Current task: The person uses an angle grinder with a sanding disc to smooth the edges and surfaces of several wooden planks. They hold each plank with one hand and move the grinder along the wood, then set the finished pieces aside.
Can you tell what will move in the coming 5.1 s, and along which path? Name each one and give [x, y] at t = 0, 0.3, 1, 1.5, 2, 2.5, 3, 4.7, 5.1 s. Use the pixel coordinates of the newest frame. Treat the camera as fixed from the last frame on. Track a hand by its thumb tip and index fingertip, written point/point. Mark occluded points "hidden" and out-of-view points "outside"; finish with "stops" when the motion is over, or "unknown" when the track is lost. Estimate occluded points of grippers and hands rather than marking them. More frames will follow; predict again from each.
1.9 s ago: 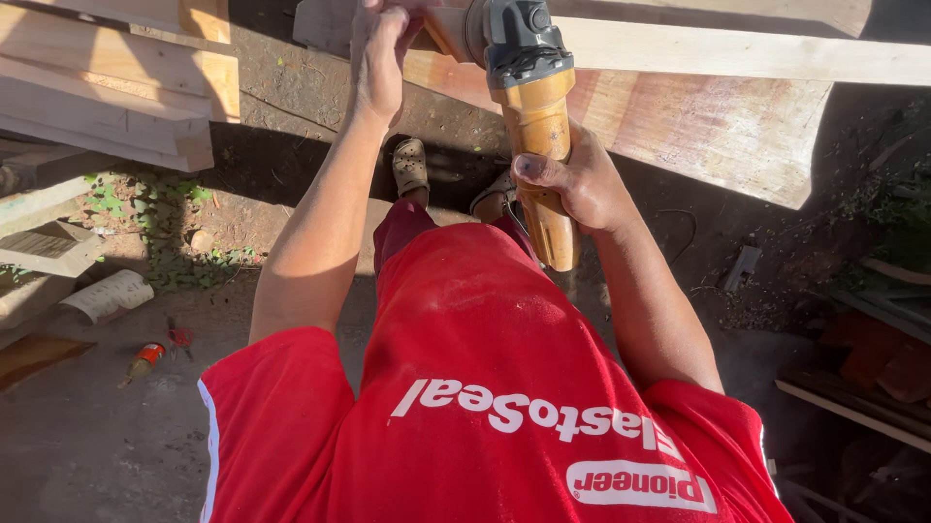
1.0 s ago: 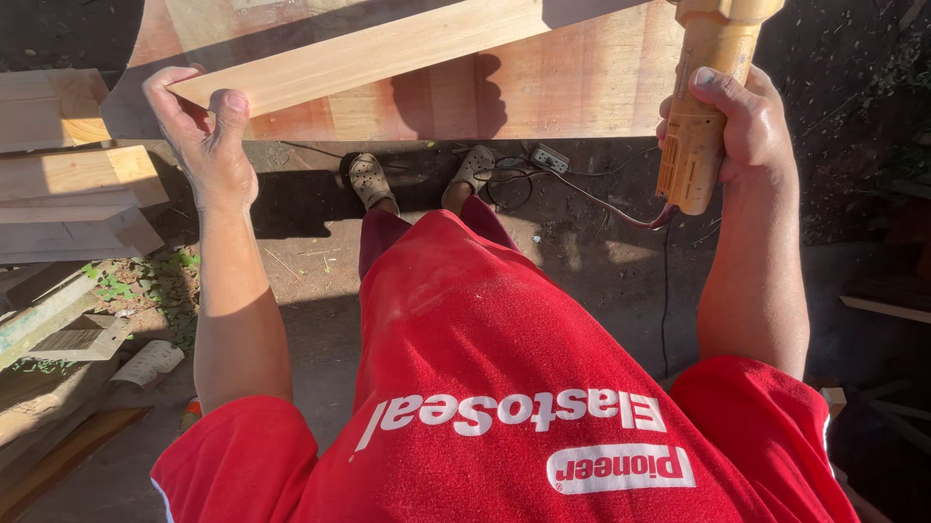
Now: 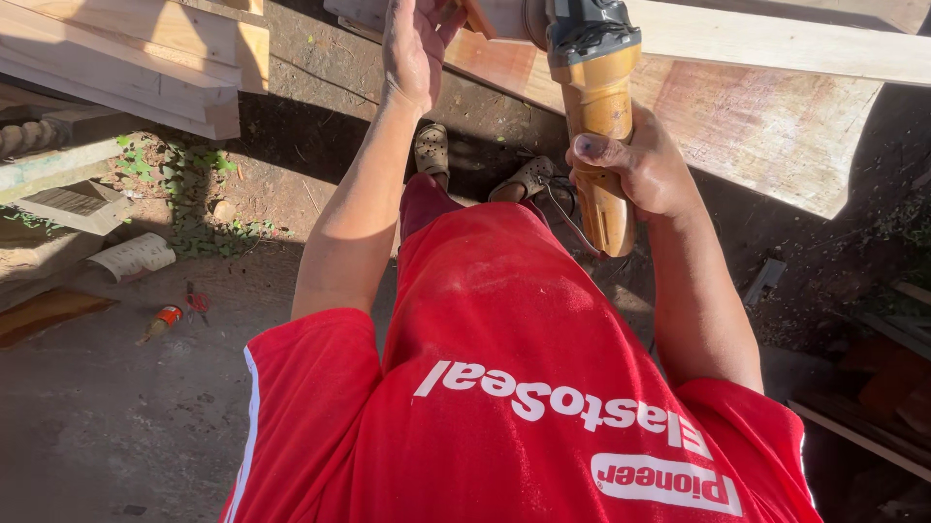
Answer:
yellow angle grinder with sanding disc: [596, 94] [788, 166] [813, 300] [792, 304] [841, 265] [849, 248] [863, 237] [875, 206] [821, 165]
long pale wooden plank with mitred end: [756, 42] [744, 36] outside outside outside outside outside outside [669, 23]
left hand: outside [593, 165]/[610, 124] outside outside [473, 77]/outside [483, 53]/outside [577, 23]/outside [731, 33]/outside [680, 264]/[733, 260]
right hand: [582, 144]/[585, 117] [763, 186]/[739, 157] [805, 309]/[781, 282] [802, 311]/[779, 288] [830, 272]/[799, 248] [838, 259]/[807, 235] [835, 266]/[812, 232] [816, 238]/[814, 191] [765, 204]/[763, 154]

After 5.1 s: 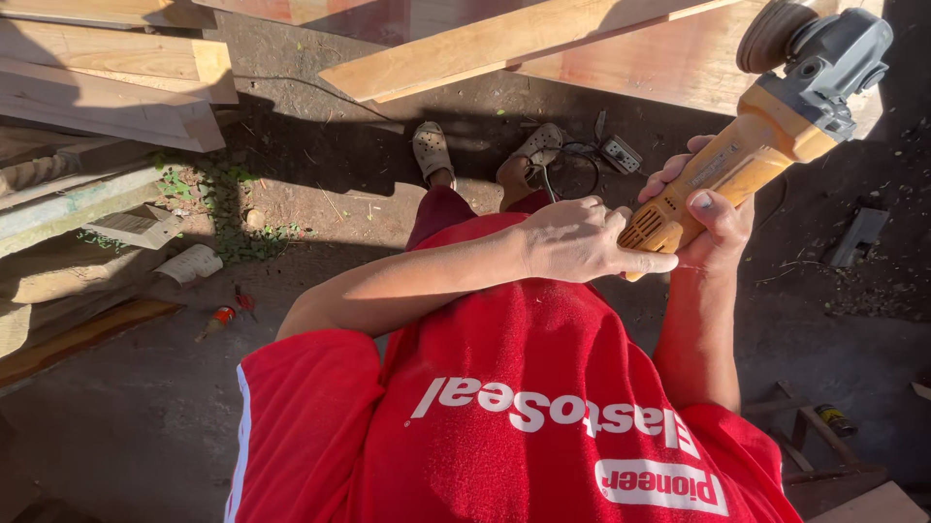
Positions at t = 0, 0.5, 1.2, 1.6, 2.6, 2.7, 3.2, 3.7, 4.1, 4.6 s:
yellow angle grinder with sanding disc: [756, 148] [595, 199] [524, 174] [593, 161] [658, 179] [587, 195] [459, 200] [470, 185] [590, 156] [730, 147]
long pale wooden plank with mitred end: [567, 23] outside outside outside [634, 10] [627, 16] [612, 22] [584, 23] [525, 27] [513, 0]
left hand: [632, 266]/[680, 260] [483, 49]/[484, 12] [479, 43]/[486, 18] [475, 43]/[482, 16] [364, 65]/[362, 57] [373, 60]/[368, 56] [400, 56]/[414, 31] [337, 69]/[353, 40] [270, 77]/[284, 45] [436, 86]/outside
right hand: [697, 200]/[697, 142] [581, 256]/[579, 214] [524, 235]/[518, 188] [573, 219]/[574, 179] [627, 229]/[630, 195] [572, 248]/[572, 209] [462, 259]/[457, 210] [463, 247]/[469, 196] [565, 208]/[575, 177] [684, 195]/[691, 163]

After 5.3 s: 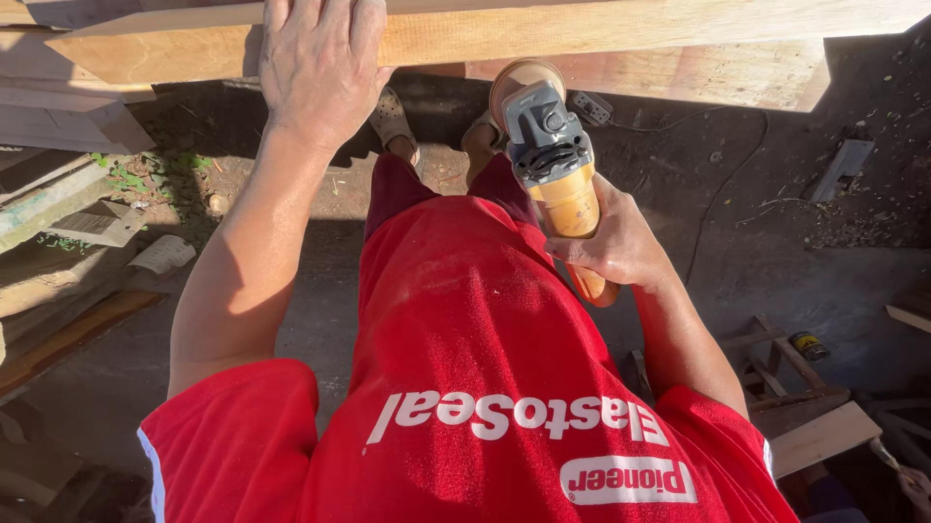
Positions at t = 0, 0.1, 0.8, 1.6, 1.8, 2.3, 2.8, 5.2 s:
yellow angle grinder with sanding disc: [560, 189] [553, 194] [641, 180] [828, 201] [653, 194] [627, 182] [794, 178] [551, 136]
long pale wooden plank with mitred end: [502, 29] [498, 35] [538, 37] [572, 34] [537, 42] [542, 43] [568, 38] outside
left hand: [384, 66]/[365, 7] [382, 65]/[369, 6] [373, 73]/[372, 32] [363, 67]/[360, 38] [368, 72]/[360, 38] [357, 75]/[358, 38] [355, 64]/[356, 36] [324, 77]/[294, 56]
right hand: [547, 251]/[551, 188] [542, 250]/[545, 186] [611, 236]/[623, 187] [771, 236]/[774, 200] [635, 246]/[643, 195] [609, 233]/[619, 177] [752, 224]/[759, 188] [532, 206]/[531, 156]

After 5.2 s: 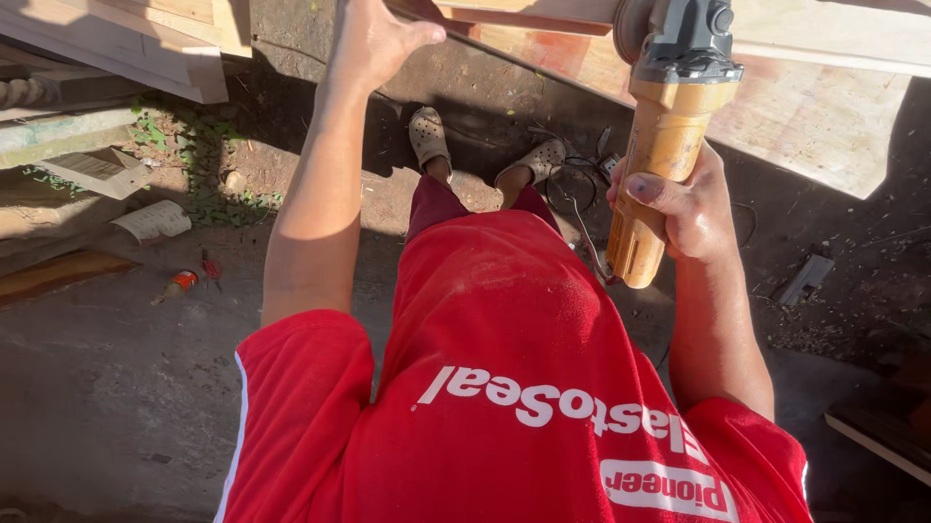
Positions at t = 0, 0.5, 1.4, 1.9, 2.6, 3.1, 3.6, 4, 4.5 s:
yellow angle grinder with sanding disc: [671, 123] [608, 103] [576, 86] [597, 96] [573, 90] [618, 91] [656, 94] [736, 120] [515, 64]
long pale wooden plank with mitred end: [749, 29] [756, 39] [756, 33] [765, 44] [758, 24] [753, 34] [761, 38] [677, 7] [698, 22]
left hand: [434, 29]/[412, 0] [517, 33]/outside [521, 30]/outside [522, 28]/outside [520, 24]/outside [514, 22]/outside [471, 8]/outside outside outside
right hand: [634, 185]/[636, 143] [571, 160]/[576, 128] [553, 127]/[556, 110] [562, 135]/[566, 116] [549, 137]/[555, 117] [584, 130]/[585, 114] [622, 132]/[624, 118] [699, 152]/[694, 132] [487, 123]/[504, 95]

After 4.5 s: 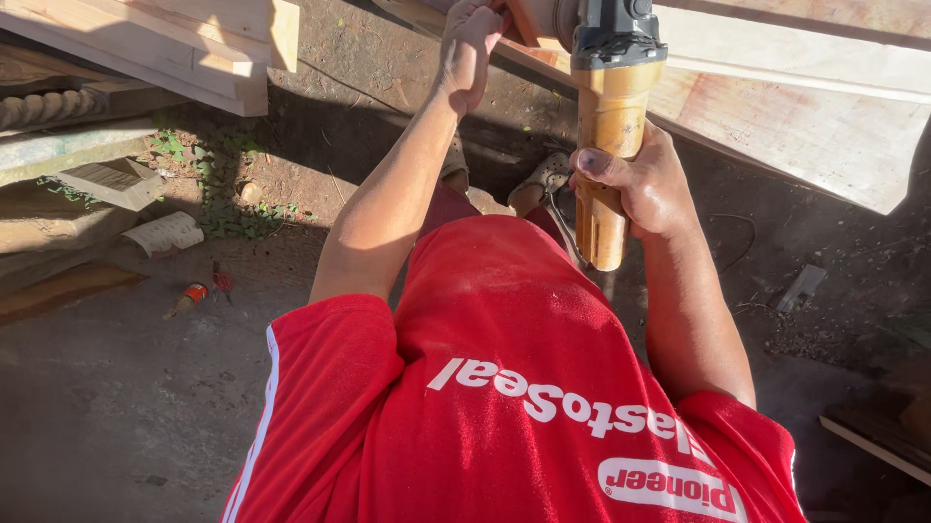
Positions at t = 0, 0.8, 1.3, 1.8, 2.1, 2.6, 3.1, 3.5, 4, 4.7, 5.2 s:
yellow angle grinder with sanding disc: [612, 105] [642, 109] [789, 100] [669, 56] [514, 22] [570, 36] [628, 43] [774, 80] [621, 48] [659, 51] [846, 100]
long pale wooden plank with mitred end: [771, 52] [738, 54] [687, 16] outside outside outside outside outside outside outside outside
left hand: [487, 20]/outside outside outside outside outside outside outside outside outside outside outside
right hand: [588, 162]/[593, 132] [610, 153]/[620, 132] [755, 126]/[744, 117] [624, 103]/[625, 91] [475, 80]/[496, 63] [527, 64]/[535, 62] [586, 73]/[589, 72] [741, 94]/[723, 94] [589, 93]/[599, 77] [632, 91]/[632, 85] [810, 123]/[793, 118]

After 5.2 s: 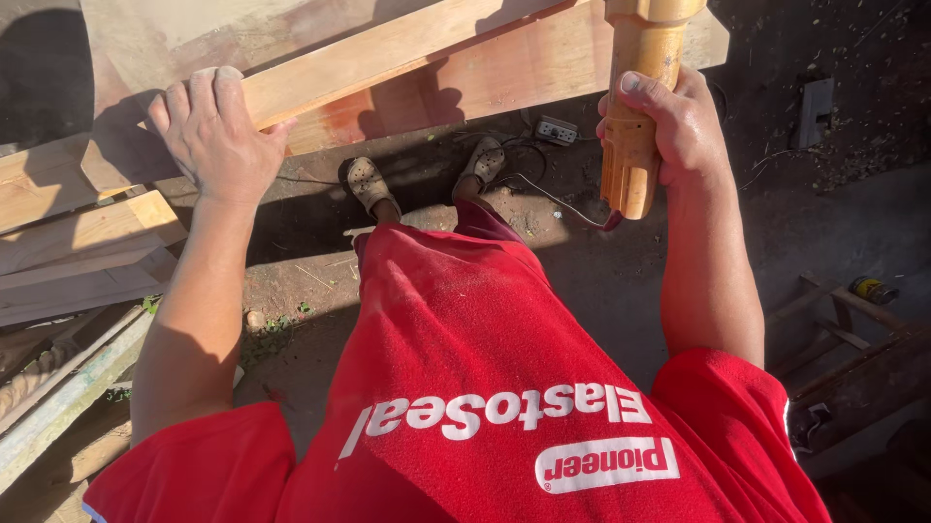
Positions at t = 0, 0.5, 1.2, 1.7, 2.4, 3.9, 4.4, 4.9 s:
yellow angle grinder with sanding disc: [647, 41] [809, 18] [819, 9] [642, 49] [449, 118] [827, 19] [836, 15] [827, 11]
long pale wooden plank with mitred end: [465, 19] [477, 17] [485, 14] [435, 25] [490, 25] [506, 25] [488, 31] [475, 45]
left hand: [280, 131]/[234, 93] [251, 147]/[205, 110] [251, 149]/[202, 113] [252, 131]/[202, 94] [288, 109]/[257, 69] [270, 149]/[219, 116] [270, 156]/[208, 131] [274, 158]/[222, 133]
right hand: [627, 82]/[619, 76] [777, 36]/[758, 30] [785, 42]/[766, 39] [626, 81]/[616, 74] [441, 167]/[450, 149] [791, 52]/[775, 49] stops

